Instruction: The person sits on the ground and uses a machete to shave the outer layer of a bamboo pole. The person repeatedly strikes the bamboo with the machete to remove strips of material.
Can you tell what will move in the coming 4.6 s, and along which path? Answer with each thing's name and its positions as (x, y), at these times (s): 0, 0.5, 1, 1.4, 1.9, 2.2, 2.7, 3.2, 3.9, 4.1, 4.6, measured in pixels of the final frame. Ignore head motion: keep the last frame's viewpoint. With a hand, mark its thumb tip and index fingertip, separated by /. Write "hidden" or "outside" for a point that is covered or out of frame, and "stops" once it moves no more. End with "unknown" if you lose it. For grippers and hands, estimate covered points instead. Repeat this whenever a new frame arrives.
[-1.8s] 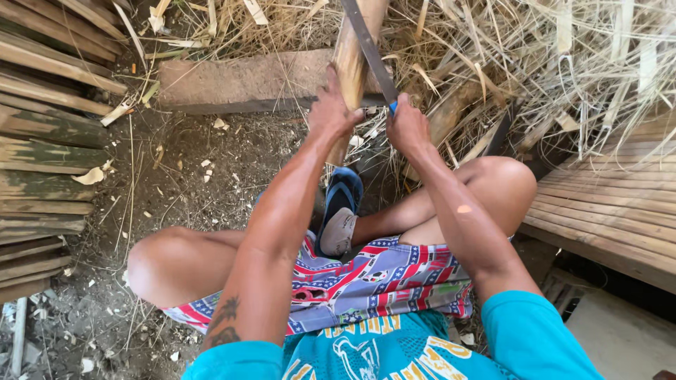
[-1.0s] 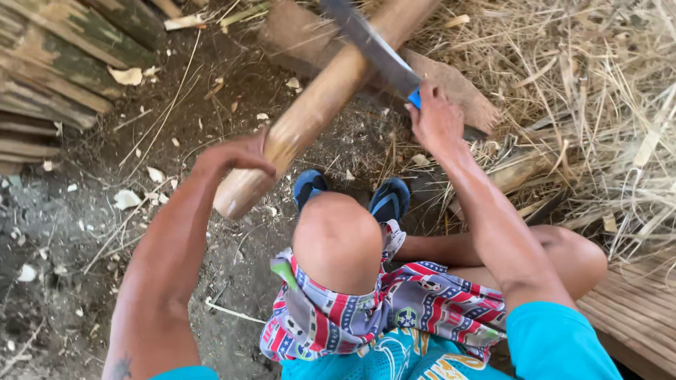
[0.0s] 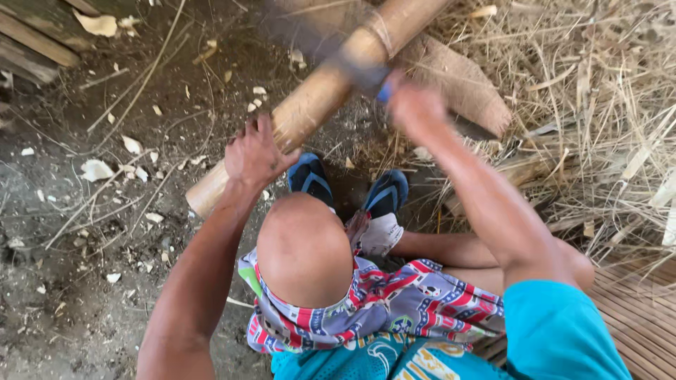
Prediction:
bamboo pole: (315, 100) (317, 92) (315, 85) (317, 85) (315, 89) (309, 96) (310, 100) (312, 99) (311, 88) (313, 95) (313, 105)
machete with blue handle: (343, 61) (369, 36) (415, 7) (357, 30) (418, 14) (372, 26) (339, 34) (394, 18) (330, 53) (460, 8) (385, 41)
left hand: (299, 156)/(263, 120) (297, 151)/(260, 119) (293, 149)/(258, 119) (290, 145)/(257, 116) (285, 152)/(260, 121) (283, 158)/(244, 112) (289, 157)/(252, 130) (290, 157)/(253, 122) (290, 154)/(252, 126) (291, 155)/(254, 125) (288, 170)/(256, 125)
right hand: (396, 95)/(397, 90) (400, 72)/(400, 75) (433, 47)/(436, 38) (391, 83)/(396, 68) (442, 62)/(451, 44) (399, 86)/(407, 70) (384, 93)/(386, 83) (425, 67)/(424, 65) (392, 90)/(389, 81) (460, 63)/(467, 51) (412, 99)/(423, 82)

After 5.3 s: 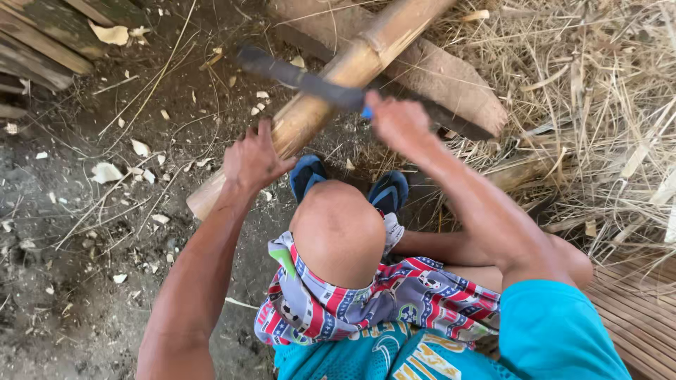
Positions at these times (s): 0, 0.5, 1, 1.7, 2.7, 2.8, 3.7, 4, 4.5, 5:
bamboo pole: (315, 106) (317, 100) (319, 101) (318, 98) (320, 103) (320, 105) (320, 106) (322, 104) (326, 105) (331, 106)
machete with blue handle: (315, 84) (323, 72) (411, 26) (428, 28) (317, 89) (397, 28) (435, 25) (294, 120) (376, 40) (408, 27)
left hand: (296, 160)/(264, 122) (297, 157)/(266, 125) (300, 156)/(267, 121) (296, 157)/(267, 113) (299, 160)/(266, 132) (298, 160)/(266, 130) (300, 162)/(268, 132) (305, 161)/(271, 130) (307, 164)/(271, 126) (309, 167)/(274, 126)
right hand: (382, 111)/(379, 107) (383, 99)/(382, 93) (422, 68)/(425, 54) (431, 79)/(441, 64) (385, 98)/(392, 105) (431, 77)/(428, 52) (440, 75)/(450, 60) (370, 141)/(363, 129) (411, 94)/(409, 85) (440, 75)/(442, 48)

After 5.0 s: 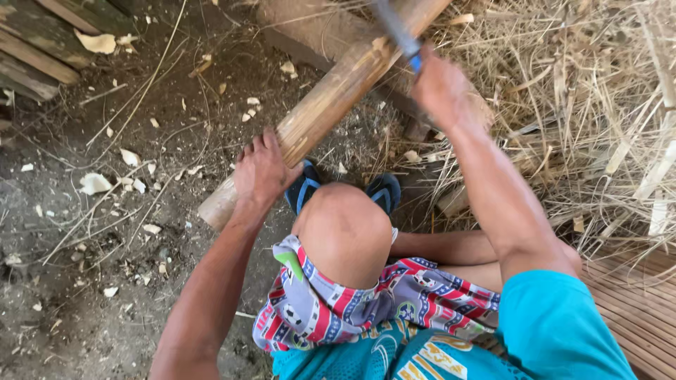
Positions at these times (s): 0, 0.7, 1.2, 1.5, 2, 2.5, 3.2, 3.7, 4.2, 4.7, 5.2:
bamboo pole: (322, 106) (324, 106) (309, 110) (309, 106) (306, 110) (307, 107) (311, 100) (305, 100) (306, 101) (315, 108) (311, 108)
machete with blue handle: (394, 26) (445, 38) (359, 52) (277, 118) (377, 36) (353, 46) (353, 52) (354, 44) (415, 34) (302, 77) (299, 107)
left hand: (302, 167)/(266, 127) (306, 158)/(266, 128) (290, 172)/(252, 138) (291, 168)/(257, 138) (291, 167)/(256, 132) (292, 165)/(255, 132) (292, 164)/(256, 128) (289, 160)/(254, 132) (291, 157)/(260, 127) (294, 169)/(262, 133) (292, 164)/(261, 127)
right hand: (427, 72)/(428, 46) (448, 93)/(457, 80) (398, 106)/(408, 92) (353, 130)/(352, 121) (405, 79)/(405, 69) (393, 91)/(391, 83) (399, 96)/(398, 87) (389, 85)/(389, 79) (425, 89)/(434, 74) (368, 123)/(368, 112) (374, 115)/(368, 111)

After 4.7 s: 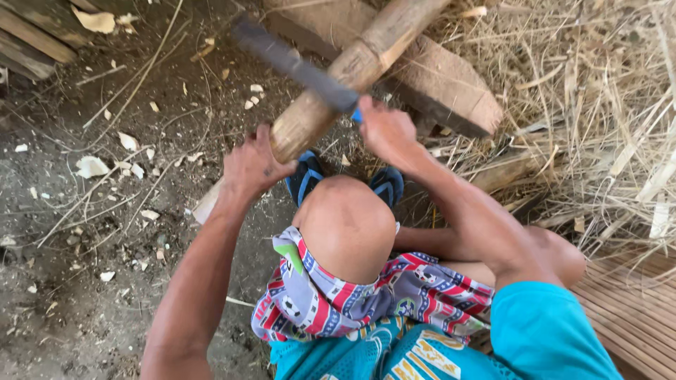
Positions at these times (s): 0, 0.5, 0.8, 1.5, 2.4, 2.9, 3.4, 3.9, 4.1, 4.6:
bamboo pole: (318, 106) (314, 106) (317, 100) (318, 102) (318, 105) (317, 102) (306, 107) (305, 112) stops
machete with blue handle: (306, 74) (301, 104) (322, 66) (364, 43) (420, 37) (364, 53) (285, 103) (362, 45) (312, 91) (287, 119)
left hand: (295, 167)/(264, 129) (294, 162)/(263, 124) (297, 161)/(265, 127) (297, 159)/(263, 126) (297, 163)/(262, 126) (288, 165)/(258, 122) (287, 165)/(250, 126) stops
right hand: (371, 122)/(372, 112) (377, 114)/(371, 110) (382, 110)/(381, 98) (394, 86)/(398, 86) (437, 90)/(441, 80) (398, 112)/(411, 95) (354, 124)/(355, 117) (391, 96)/(395, 84) (379, 120)/(381, 114) (363, 125)/(366, 122)

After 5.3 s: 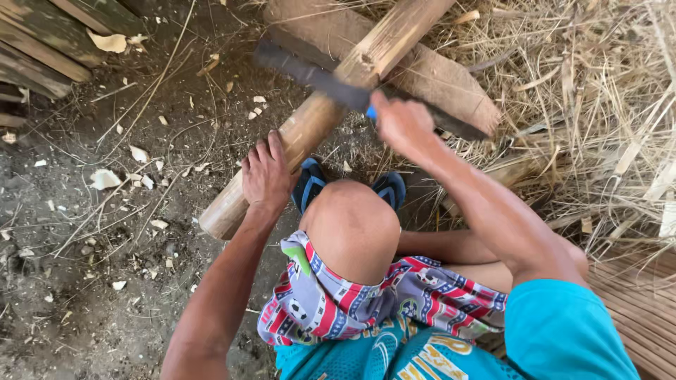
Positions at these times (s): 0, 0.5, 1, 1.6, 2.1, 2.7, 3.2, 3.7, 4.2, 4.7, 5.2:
bamboo pole: (320, 113) (313, 105) (311, 106) (307, 100) (309, 101) (314, 94) (314, 85) (308, 111) (317, 126) (287, 141) (287, 143)
machete with blue handle: (320, 81) (320, 64) (313, 92) (347, 49) (412, 24) (369, 37) (401, 46) (390, 49) (410, 62) (304, 84) (310, 86)
left hand: (300, 173)/(269, 129) (296, 161)/(264, 126) (295, 157)/(263, 126) (290, 154)/(259, 125) (289, 155)/(261, 120) (287, 151)/(260, 118) (351, 92)/(333, 26) (305, 158)/(285, 91) (356, 134)/(338, 73) (306, 163)/(272, 123) (306, 161)/(271, 125)
right hand: (391, 107)/(389, 103) (375, 116)/(376, 105) (379, 115)/(383, 119) (383, 93)/(382, 82) (414, 72)/(417, 58) (405, 85)/(406, 75) (408, 120)/(425, 105) (410, 118)/(425, 102) (418, 125)/(438, 110) (367, 126)/(370, 112) (383, 113)/(379, 108)

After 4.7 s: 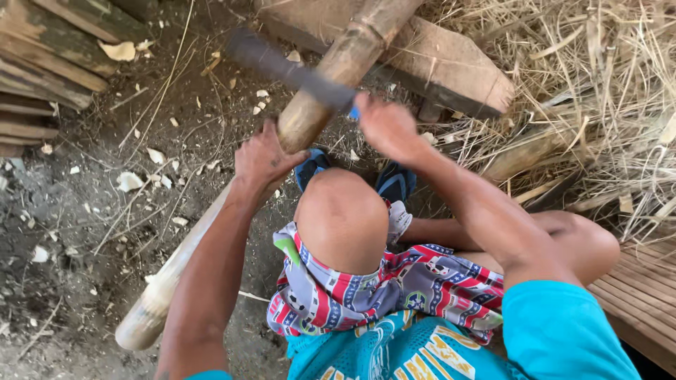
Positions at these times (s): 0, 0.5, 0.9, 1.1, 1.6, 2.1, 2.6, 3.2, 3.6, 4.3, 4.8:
machete with blue handle: (301, 77) (309, 79) (305, 72) (371, 29) (428, 2) (331, 42) (358, 29) (379, 33) (377, 36) (328, 61) (328, 62)
left hand: (309, 158)/(273, 120) (309, 155)/(272, 122) (306, 156)/(274, 124) (307, 155)/(274, 122) (305, 152)/(273, 117) (299, 149)/(277, 119) (295, 145)/(279, 119) (302, 150)/(276, 116) (313, 161)/(282, 115) stops
right hand: (369, 115)/(371, 100) (386, 99)/(382, 94) (372, 110)/(370, 93) (396, 71)/(397, 67) (442, 42)/(450, 23) (382, 92)/(384, 83) (397, 82)/(400, 75) (410, 91)/(416, 83) (412, 103)/(420, 86) (406, 90)/(403, 93) (400, 87)/(399, 84)

